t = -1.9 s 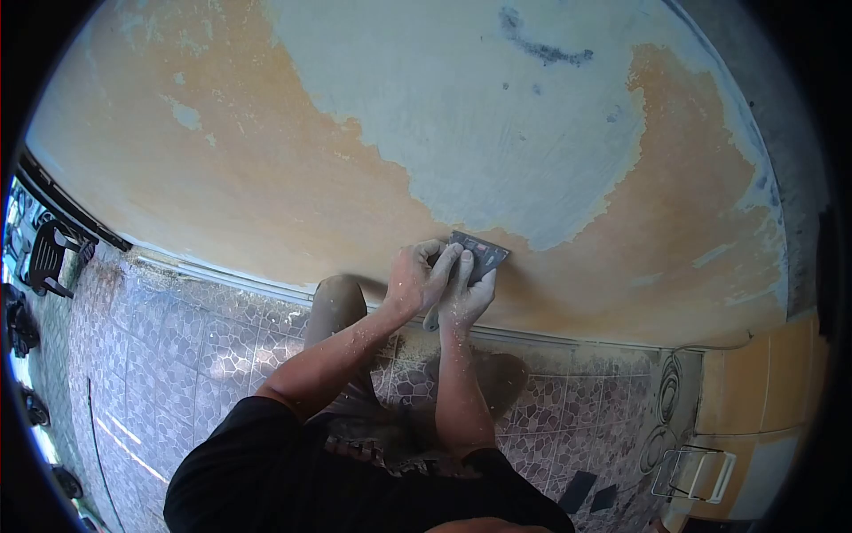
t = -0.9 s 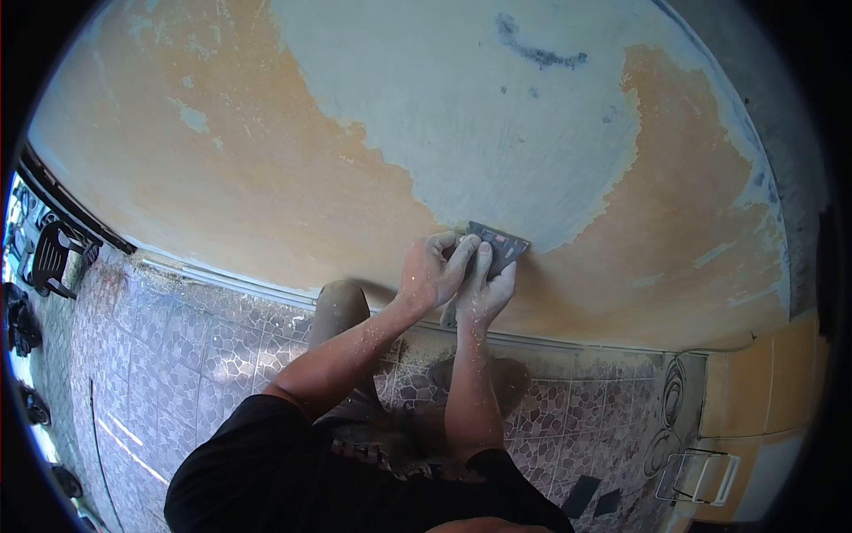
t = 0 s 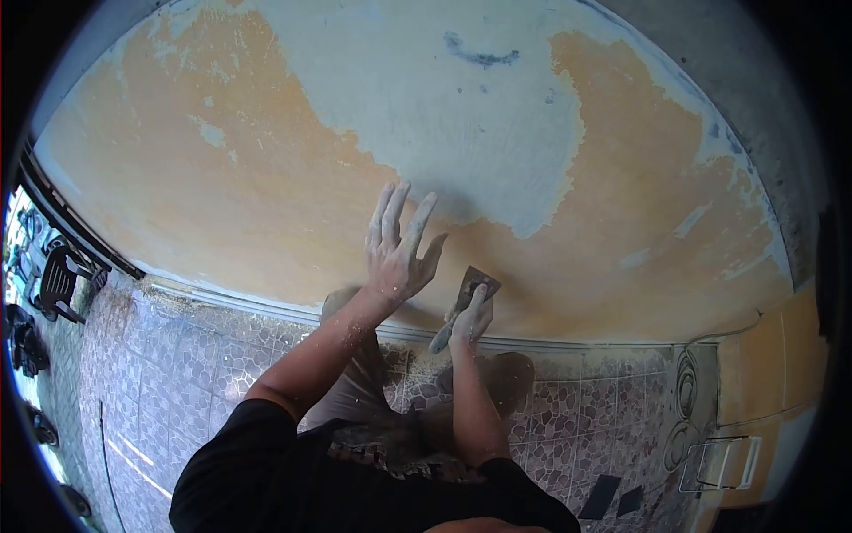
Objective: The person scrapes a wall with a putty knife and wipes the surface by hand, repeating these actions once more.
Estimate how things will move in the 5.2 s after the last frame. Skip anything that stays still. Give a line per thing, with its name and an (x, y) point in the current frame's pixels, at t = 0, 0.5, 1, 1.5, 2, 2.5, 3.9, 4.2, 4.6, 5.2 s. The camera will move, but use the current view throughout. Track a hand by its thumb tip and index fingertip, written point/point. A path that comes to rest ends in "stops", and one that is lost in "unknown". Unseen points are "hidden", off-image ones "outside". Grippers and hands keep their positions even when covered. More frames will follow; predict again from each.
metal putty knife with blue handle: (471, 292) (450, 351) (444, 346) (441, 345) (431, 345) (435, 352) (444, 349) stops
left hand: (438, 233)/(429, 195) (444, 305)/(472, 271) (355, 159)/(345, 98) unknown
right hand: (486, 283)/(476, 283) (468, 340)/(453, 350) (460, 333)/(446, 343) (454, 332)/(457, 339) (442, 332)/(450, 340) (441, 337)/(449, 347) (431, 341)/(452, 343) (438, 339)/(460, 344) (435, 337)/(449, 339) (438, 337)/(452, 340)

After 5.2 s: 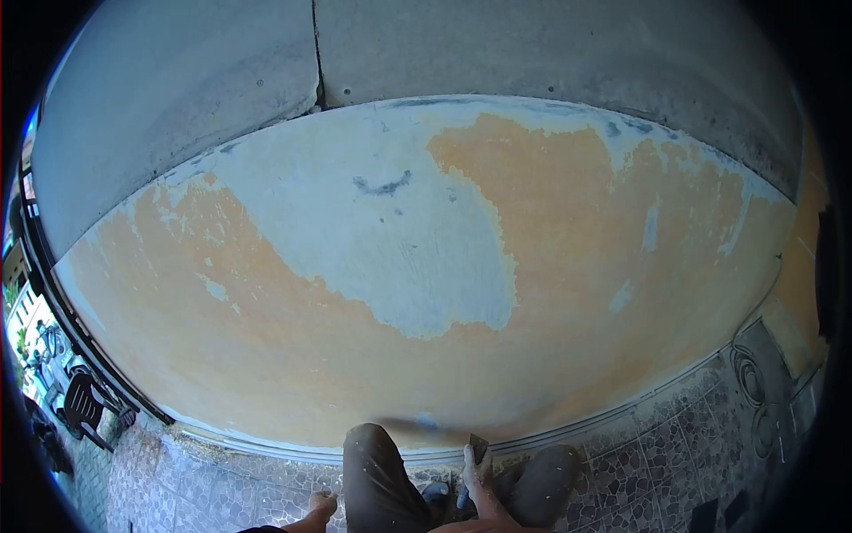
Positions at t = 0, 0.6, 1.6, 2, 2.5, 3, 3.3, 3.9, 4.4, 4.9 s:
metal putty knife with blue handle: (475, 453) (472, 453) (458, 453) (451, 451) (443, 405) (405, 337) stops
left hand: (336, 496)/(330, 495) (297, 433)/(297, 430) (438, 464)/(432, 440) (453, 461)/(451, 443) (428, 401)/(438, 407) (386, 339)/(402, 353) (387, 333)/(401, 347) (386, 330)/(399, 345) (385, 325)/(399, 341) (384, 330)/(395, 348)
right hand: (465, 447)/(483, 447) (464, 449)/(482, 448) (454, 450)/(462, 454) (452, 452)/(445, 457) (452, 406)/(438, 409) (404, 339)/(401, 341) (399, 334)/(403, 334) stops

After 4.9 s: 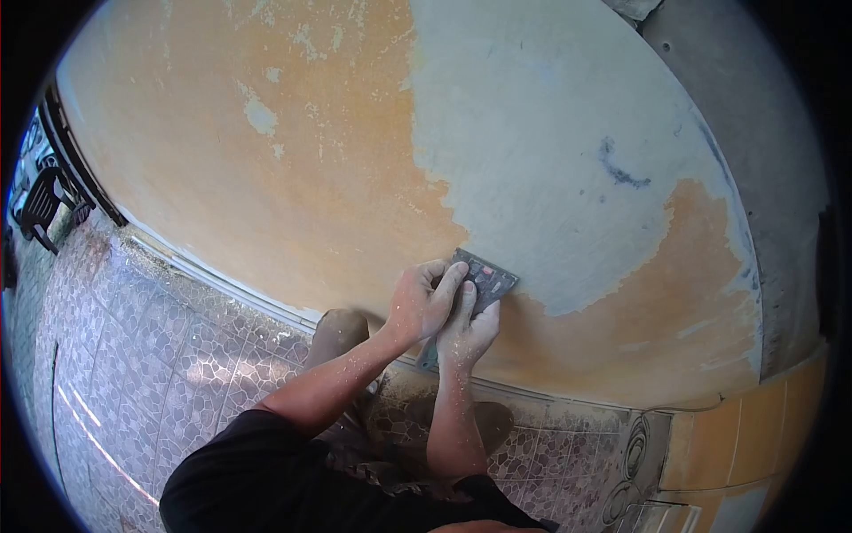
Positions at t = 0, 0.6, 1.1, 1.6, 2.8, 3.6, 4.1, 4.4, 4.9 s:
metal putty knife with blue handle: (479, 282) (480, 280) (481, 280) (483, 279) (483, 279) (494, 261) (486, 270) (479, 272) (476, 277)
left hand: (461, 266)/(457, 286) (464, 263)/(459, 284) (462, 264)/(461, 280) (468, 262)/(465, 283) (467, 260)/(463, 282) (477, 243)/(476, 261) (469, 249)/(463, 271) (462, 248)/(460, 269) (461, 251)/(462, 270)
right hand: (475, 278)/(476, 269) (474, 277)/(475, 269) (475, 278)/(475, 271) (478, 281)/(477, 273) (472, 281)/(480, 269) (481, 264)/(487, 252) (478, 267)/(484, 256) (472, 269)/(477, 261) (471, 272)/(479, 262)

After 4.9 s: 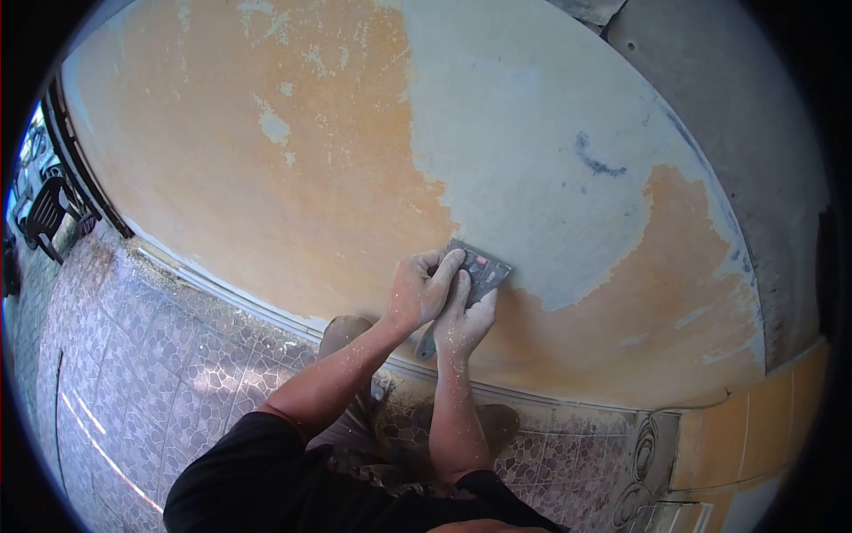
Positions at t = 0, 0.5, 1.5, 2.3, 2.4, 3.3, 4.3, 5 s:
left hand: (459, 249)/(461, 268) (462, 249)/(461, 269) (451, 269)/(450, 286) (455, 267)/(454, 284) (450, 273)/(448, 288) (456, 262)/(456, 276) (464, 257)/(464, 271) (468, 269)/(464, 288)
right hand: (469, 268)/(476, 259) (468, 268)/(470, 259) (461, 280)/(466, 280) (461, 281)/(470, 280) (463, 279)/(471, 278) (463, 273)/(471, 268) (474, 270)/(482, 267) (471, 284)/(479, 281)

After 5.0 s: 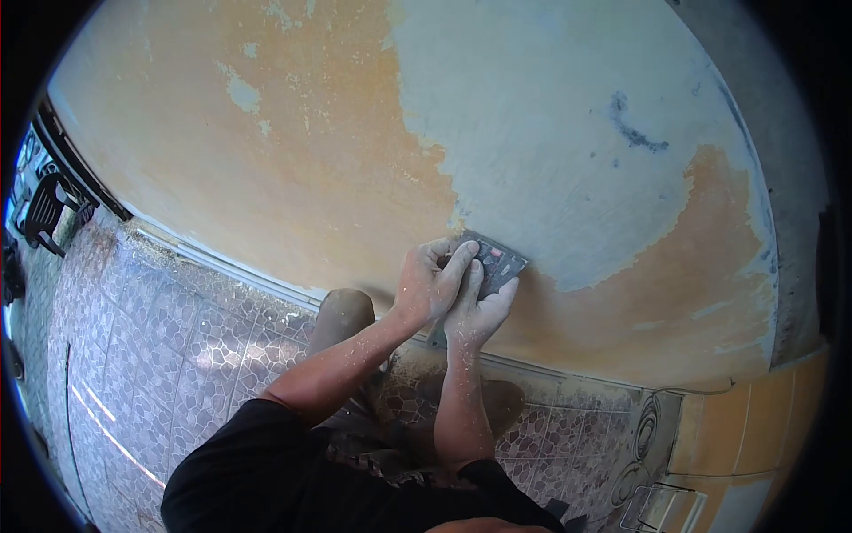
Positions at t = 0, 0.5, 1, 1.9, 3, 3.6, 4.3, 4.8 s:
metal putty knife with blue handle: (489, 264) (483, 267) (485, 259) (475, 264) (480, 254) (482, 262) (486, 258) (438, 335)
left hand: (474, 245)/(469, 266) (465, 248)/(462, 268) (467, 241)/(465, 260) (457, 245)/(457, 260) (462, 237)/(456, 252) (466, 241)/(459, 258) (471, 237)/(466, 259) (443, 203)/(432, 158)
right hand: (477, 262)/(486, 257) (472, 261)/(481, 260) (476, 253)/(487, 250) (466, 259)/(480, 254) (472, 249)/(483, 245) (475, 253)/(487, 251) (482, 250)/(484, 255) (437, 327)/(441, 329)

